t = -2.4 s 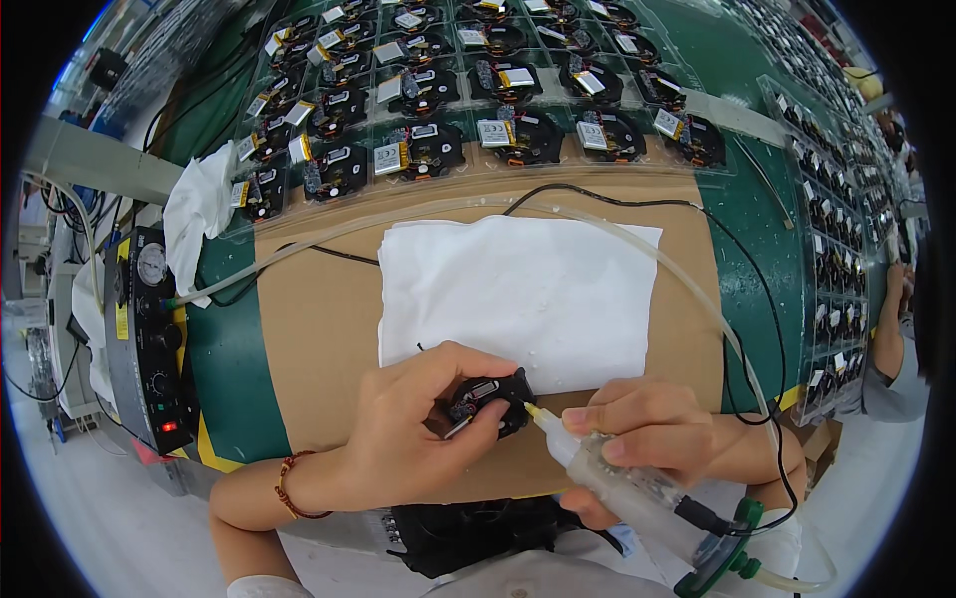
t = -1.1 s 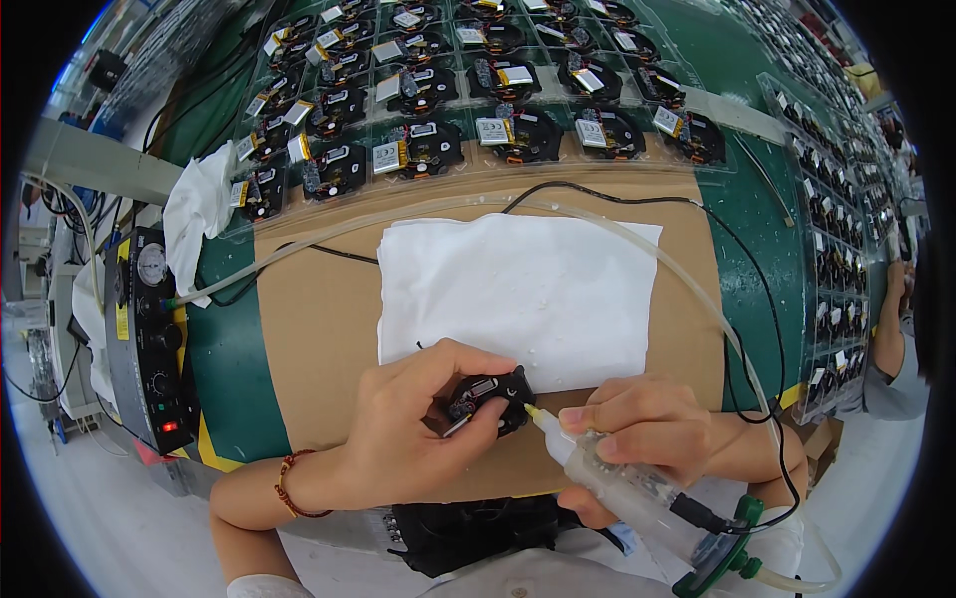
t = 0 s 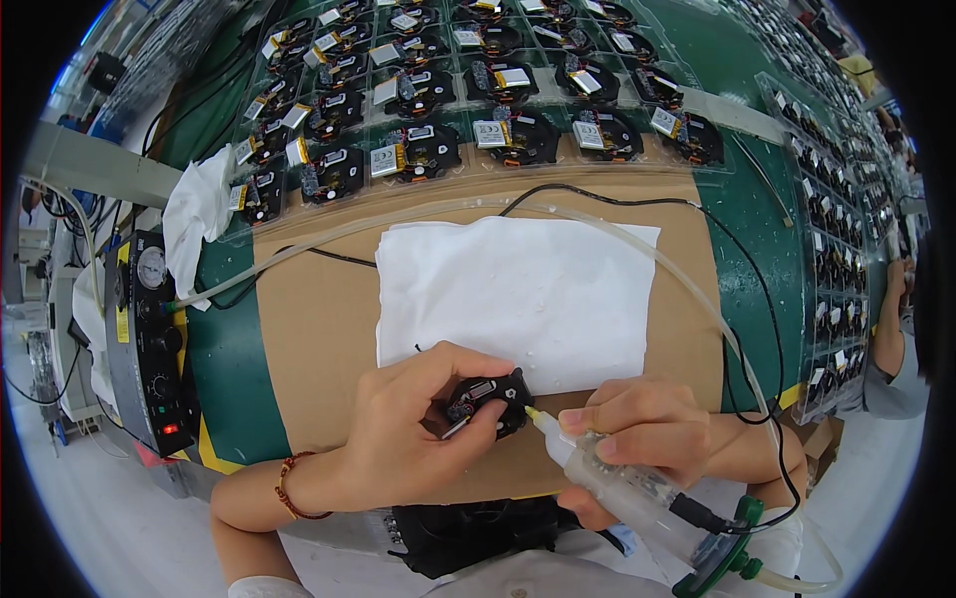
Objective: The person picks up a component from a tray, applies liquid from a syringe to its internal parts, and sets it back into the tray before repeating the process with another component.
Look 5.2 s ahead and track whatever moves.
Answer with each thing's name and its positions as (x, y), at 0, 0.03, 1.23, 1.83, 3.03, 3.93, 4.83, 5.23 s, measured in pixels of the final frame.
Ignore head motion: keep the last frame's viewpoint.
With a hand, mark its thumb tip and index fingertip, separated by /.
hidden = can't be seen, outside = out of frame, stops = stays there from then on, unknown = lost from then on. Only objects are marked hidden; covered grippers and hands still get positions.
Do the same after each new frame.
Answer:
glue syringe with yellow needle and green cap: (639, 493) (640, 494) (675, 364) (667, 376) (664, 345) (626, 412) (637, 401) (638, 411)
round black component with battery: (490, 404) (491, 404) (501, 19) outside outside stops
round black component with battery: hidden hidden outside outside (502, 60) (531, 375) (541, 365) (540, 376)
left hand: (495, 405)/(498, 370) (494, 406)/(498, 370) (519, 33)/outside (517, 7)/outside (474, 28)/(459, 14) (515, 386)/(529, 347) (495, 387)/(493, 371) (502, 393)/(482, 391)
right hand: (555, 495)/(589, 448) (558, 497)/(592, 449) (596, 368)/(645, 313) (582, 379)/(631, 315) (587, 340)/(635, 284) (550, 415)/(596, 350) (578, 373)/(609, 331) (575, 382)/(609, 341)

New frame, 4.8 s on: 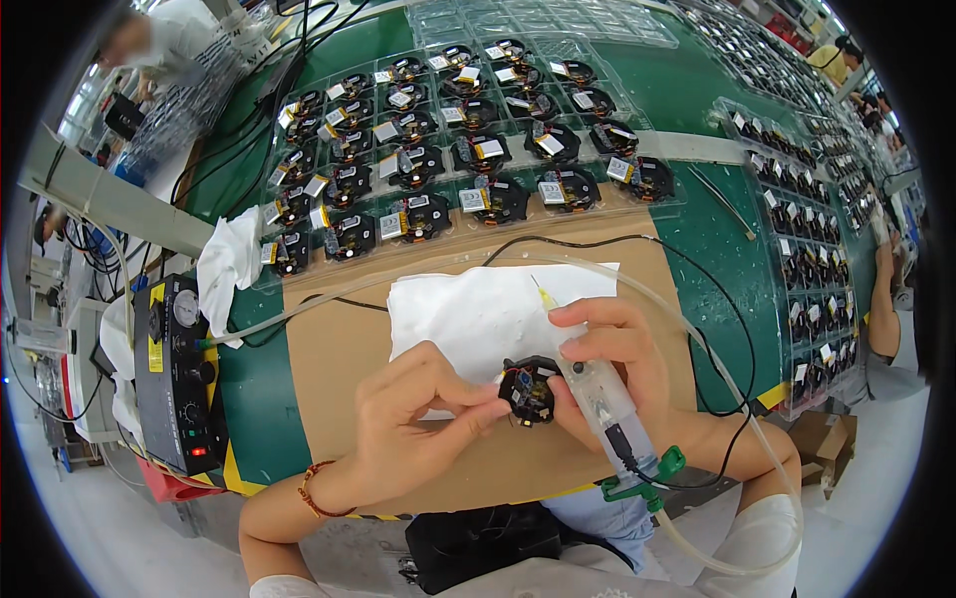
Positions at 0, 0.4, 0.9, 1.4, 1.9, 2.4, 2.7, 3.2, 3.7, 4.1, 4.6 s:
glue syringe with yellow needle and green cap: (605, 407) (605, 414) (605, 417) (598, 425) (588, 432) (581, 438) (574, 438) (565, 442) (584, 430) (593, 420) (597, 408)
round black component with battery: (529, 389) (528, 397) (528, 400) (525, 396) (521, 391) (517, 389) (514, 385) (511, 390) (517, 398) (519, 408) (524, 400)
left hand: (489, 406)/(486, 391) (494, 408)/(477, 406) (492, 405)/(470, 405) (518, 419)/(500, 398) (513, 409)/(498, 381) (507, 408)/(488, 383) (503, 403)/(490, 375) (504, 405)/(493, 379) (491, 404)/(520, 389) (526, 442)/(521, 402) (492, 403)/(483, 378)
right hand: (558, 391)/(569, 349) (554, 397)/(568, 356) (552, 400)/(569, 361) (545, 416)/(558, 374) (544, 419)/(549, 385) (544, 422)/(533, 399) (542, 422)/(529, 399) (538, 429)/(522, 409) (547, 416)/(544, 388) (549, 403)/(553, 365) (569, 388)/(559, 354)

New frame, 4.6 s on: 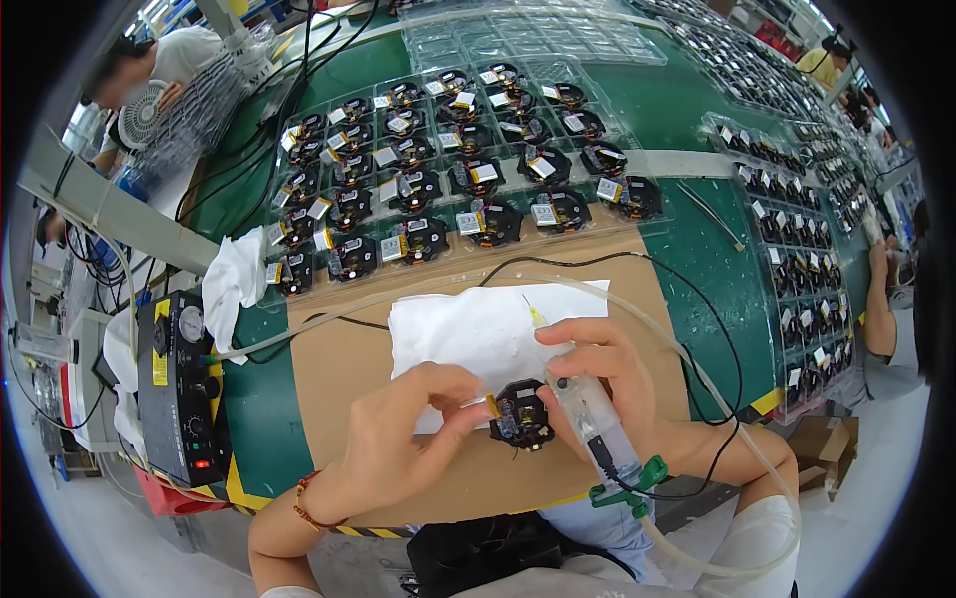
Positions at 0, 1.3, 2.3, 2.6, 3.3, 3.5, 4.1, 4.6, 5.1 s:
glue syringe with yellow needle and green cap: (590, 419) (637, 467) (587, 493) (577, 498) (575, 501) (574, 502) (576, 499) (580, 499) (588, 492)
left hand: (489, 416)/(480, 392) (507, 455)/(522, 396) (504, 451)/(513, 390) (505, 449)/(511, 388) (506, 450)/(510, 387) (509, 449)/(507, 386) (516, 449)/(504, 382) (516, 450)/(501, 385) (515, 449)/(499, 387)
right hand: (563, 401)/(552, 368) (576, 493)/(624, 429) (529, 495)/(558, 459) (531, 498)/(557, 472) (530, 499)/(558, 482) (531, 497)/(557, 480) (526, 493)/(555, 480) (529, 494)/(557, 481) (531, 493)/(559, 464)

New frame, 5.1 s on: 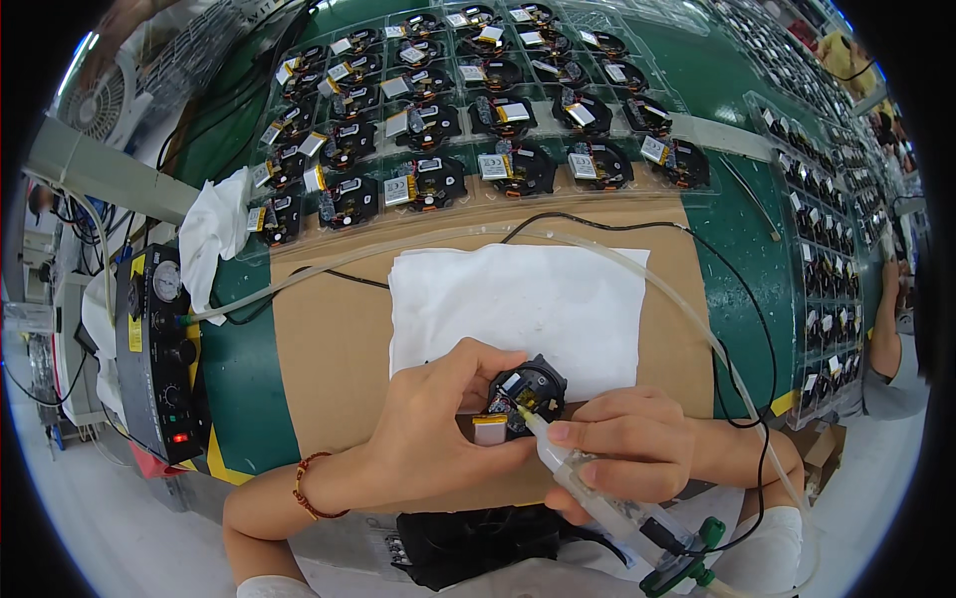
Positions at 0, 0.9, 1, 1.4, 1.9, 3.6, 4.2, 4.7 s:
glue syringe with yellow needle and green cap: (615, 498) (626, 480) (628, 479) (632, 472) (652, 468) (653, 467) (663, 454) (669, 453)
left hand: (528, 435)/(515, 363) (519, 439)/(520, 368) (519, 439)/(521, 368) (518, 440)/(521, 370) (514, 446)/(522, 368) (512, 441)/(540, 371) (508, 447)/(547, 378) (512, 450)/(553, 379)
right hand: (549, 492)/(589, 466) (558, 483)/(602, 445) (560, 482)/(605, 442) (565, 485)/(606, 438) (577, 483)/(622, 429) (580, 481)/(635, 423) (583, 481)/(642, 407) (582, 481)/(646, 402)

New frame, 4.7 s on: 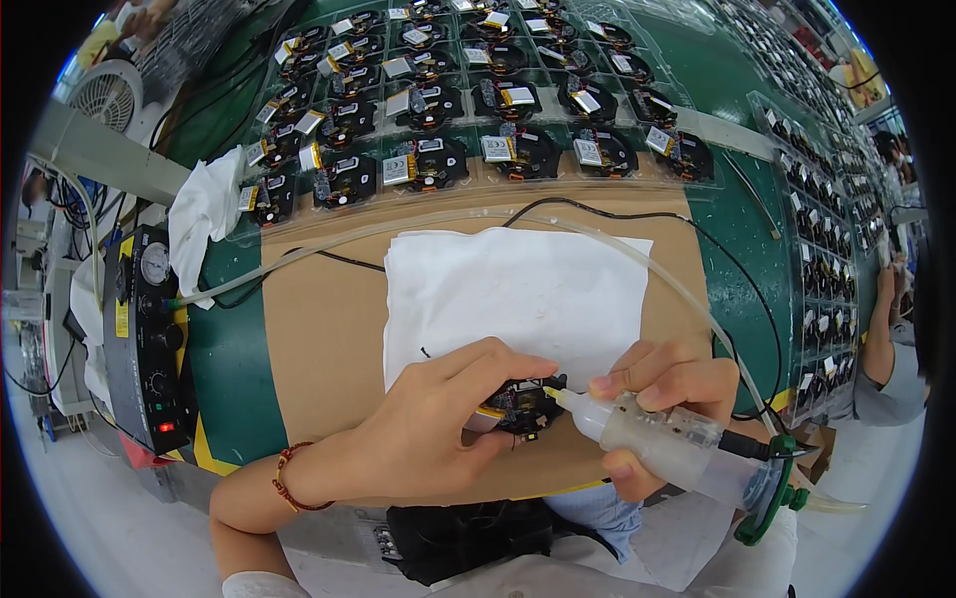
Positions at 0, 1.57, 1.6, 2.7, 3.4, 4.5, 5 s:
glue syringe with yellow needle and green cap: (672, 447) (669, 450) (669, 450) (691, 457) (650, 484) stops
round black component with battery: (524, 405) (524, 406) (524, 407) (516, 383) (506, 380) stops
left hand: (508, 442)/(552, 370) (505, 434)/(547, 376) (505, 434)/(548, 376) (521, 421)/(520, 352) (507, 385)/(498, 348) stops
right hand: (582, 475)/(650, 395) (582, 477)/(648, 401) (583, 477)/(649, 401) (617, 505)/(694, 419) (572, 498)/(606, 447) (564, 501)/(599, 439) (560, 502)/(597, 441)

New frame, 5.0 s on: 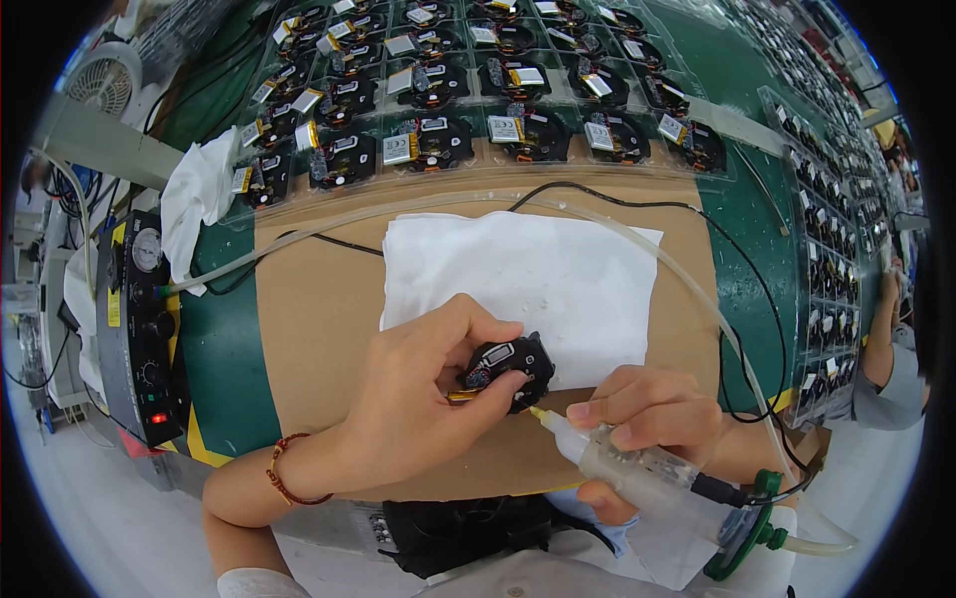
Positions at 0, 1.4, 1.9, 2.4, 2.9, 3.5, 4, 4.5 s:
glue syringe with yellow needle and green cap: (654, 481) (663, 477) (661, 479) (677, 485) (751, 404) (677, 389) (700, 308) (742, 374)
round black component with battery: (511, 372) (515, 373) (512, 373) (519, 377) (509, 394) outside outside outside
left hand: (515, 378)/(505, 340) (516, 379)/(508, 339) (514, 379)/(504, 343) (516, 380)/(510, 343) (506, 451)/(531, 343) outside outside outside
right hand: (565, 500)/(608, 438) (575, 497)/(617, 435) (578, 500)/(619, 437) (587, 503)/(635, 441) (633, 391)/(721, 318) (562, 379)/(631, 315) (598, 304)/(640, 251) (718, 364)/(716, 328)

